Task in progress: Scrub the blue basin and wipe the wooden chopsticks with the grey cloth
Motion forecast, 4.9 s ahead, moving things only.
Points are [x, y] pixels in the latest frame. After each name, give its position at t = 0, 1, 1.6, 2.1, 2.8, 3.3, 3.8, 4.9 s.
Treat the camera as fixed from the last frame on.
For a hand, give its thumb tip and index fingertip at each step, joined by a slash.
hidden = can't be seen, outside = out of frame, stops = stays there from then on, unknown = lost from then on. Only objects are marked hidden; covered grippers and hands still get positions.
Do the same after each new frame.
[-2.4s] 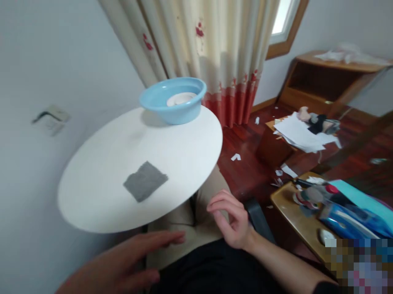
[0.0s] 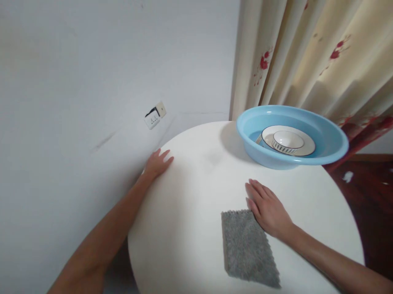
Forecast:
blue plastic basin: [290, 137] [290, 137] [290, 137] [290, 137] [266, 144] [270, 143] [268, 146] [273, 147]
large white black-rimmed bowl: [288, 143] [288, 143] [288, 143] [288, 143] [269, 149] hidden hidden [162, 186]
small striped bowl: [287, 142] [287, 142] [287, 142] [287, 142] [287, 142] hidden hidden [159, 190]
left hand: [171, 159]/[168, 152] [167, 160]/[165, 152] [168, 158]/[166, 152] [185, 162]/[189, 159] [250, 141]/[249, 139] unknown
right hand: [249, 201]/[245, 186] [248, 199]/[244, 184] [248, 199]/[244, 185] [287, 165]/[287, 157] [252, 171]/[254, 167] [262, 174]/[256, 166] [267, 176]/[261, 166] [265, 175]/[264, 167]

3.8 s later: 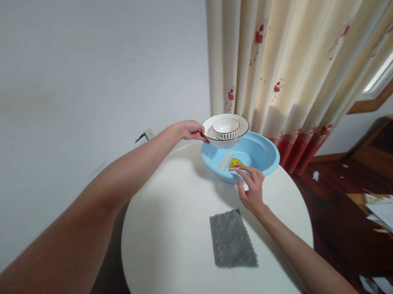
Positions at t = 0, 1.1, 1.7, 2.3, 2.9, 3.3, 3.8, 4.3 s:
small striped bowl: hidden [153, 206] [157, 206] [154, 191] [176, 164] [176, 169] [157, 169] [158, 169]

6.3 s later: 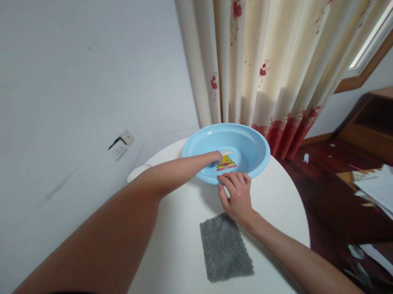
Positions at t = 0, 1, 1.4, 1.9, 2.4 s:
blue plastic basin: [227, 153] [228, 154] [212, 148] [184, 144] [179, 145]
right hand: [221, 186]/[216, 180] [217, 184]/[216, 178] [203, 171]/[203, 167] [176, 163]/[171, 158] [217, 179]/[210, 173]

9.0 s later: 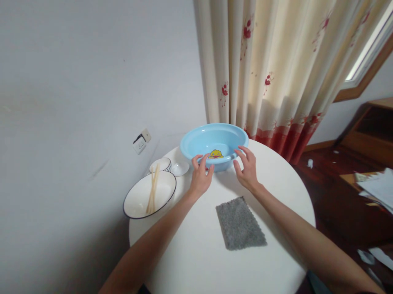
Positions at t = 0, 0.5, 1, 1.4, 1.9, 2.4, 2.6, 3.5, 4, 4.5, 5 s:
blue plastic basin: [214, 145] [217, 145] [220, 139] [222, 138] [227, 138] stops
grey cloth: [239, 225] [239, 225] [239, 225] [239, 225] [239, 225] [242, 230] [242, 231] [242, 212] [239, 212] [238, 215] [235, 210]
left hand: [211, 165]/[209, 155] [205, 168]/[203, 156] [205, 168]/[203, 165] [201, 166]/[191, 159] [204, 167]/[196, 159] stops
right hand: [236, 161]/[234, 150] [225, 164]/[222, 161] [224, 172]/[222, 170] [224, 177]/[223, 175] [224, 182]/[220, 181] [233, 216]/[228, 204] [236, 212]/[233, 206] [240, 197]/[238, 196] [236, 195]/[232, 197] [236, 199]/[236, 200] [234, 227]/[234, 229]

